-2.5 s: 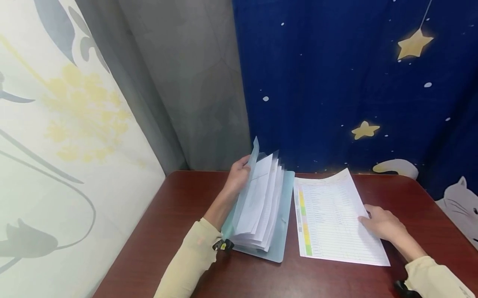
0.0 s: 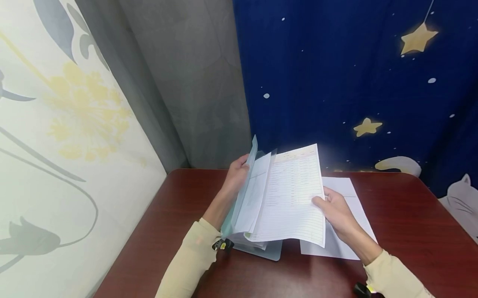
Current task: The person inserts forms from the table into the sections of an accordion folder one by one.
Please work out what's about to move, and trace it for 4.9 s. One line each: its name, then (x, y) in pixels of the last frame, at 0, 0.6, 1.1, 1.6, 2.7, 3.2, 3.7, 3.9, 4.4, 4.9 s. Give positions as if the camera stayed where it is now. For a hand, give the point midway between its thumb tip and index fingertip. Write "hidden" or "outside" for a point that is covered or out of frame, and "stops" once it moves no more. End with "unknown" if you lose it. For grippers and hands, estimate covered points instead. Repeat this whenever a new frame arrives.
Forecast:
light blue accordion folder: (248, 205) (247, 204) (248, 204) (253, 204) (256, 206) stops
form with yellow and green stripe: (289, 196) (288, 193) (281, 195) (274, 196) (268, 195) (268, 196) (267, 195) (267, 195) hidden hidden
right hand: (308, 193) (307, 192) (290, 194) (277, 202) (264, 201) (265, 201) (265, 199) (265, 198) (265, 193) (297, 195)

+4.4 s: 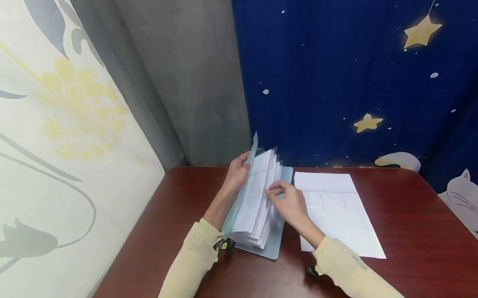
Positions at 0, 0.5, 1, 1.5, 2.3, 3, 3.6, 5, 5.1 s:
white form with gray table: (335, 212) (335, 212) (335, 212) (335, 212) (332, 216) (336, 219) (335, 211) (323, 199) (322, 201)
right hand: (264, 191) (296, 193) (339, 211) (355, 223) (360, 224) (359, 229) (361, 215) (344, 207) (343, 208)

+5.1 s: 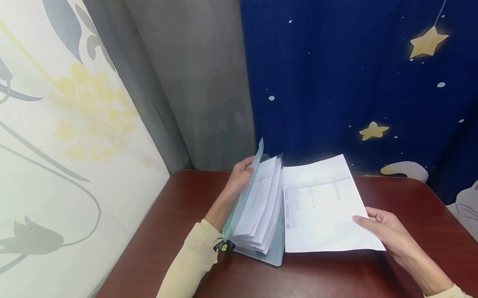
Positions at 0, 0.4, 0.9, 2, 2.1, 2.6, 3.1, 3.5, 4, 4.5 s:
white form with gray table: (326, 207) (314, 206) (301, 205) (286, 210) (285, 210) (281, 209) stops
right hand: (348, 215) (335, 214) (320, 210) (285, 220) (282, 220) (274, 221) (271, 223) (266, 224) (264, 223) (275, 215)

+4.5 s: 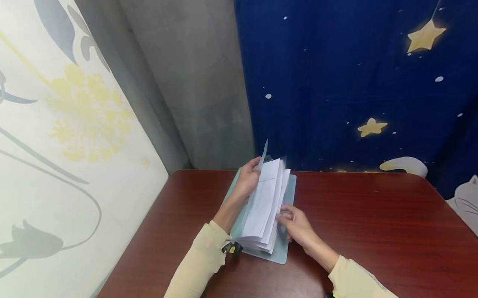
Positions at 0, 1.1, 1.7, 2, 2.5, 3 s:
left hand: (256, 163) (269, 167) (280, 178) (283, 184) (285, 190) (289, 188)
right hand: (274, 213) (297, 226) (301, 232) (301, 232) (301, 233) (303, 236)

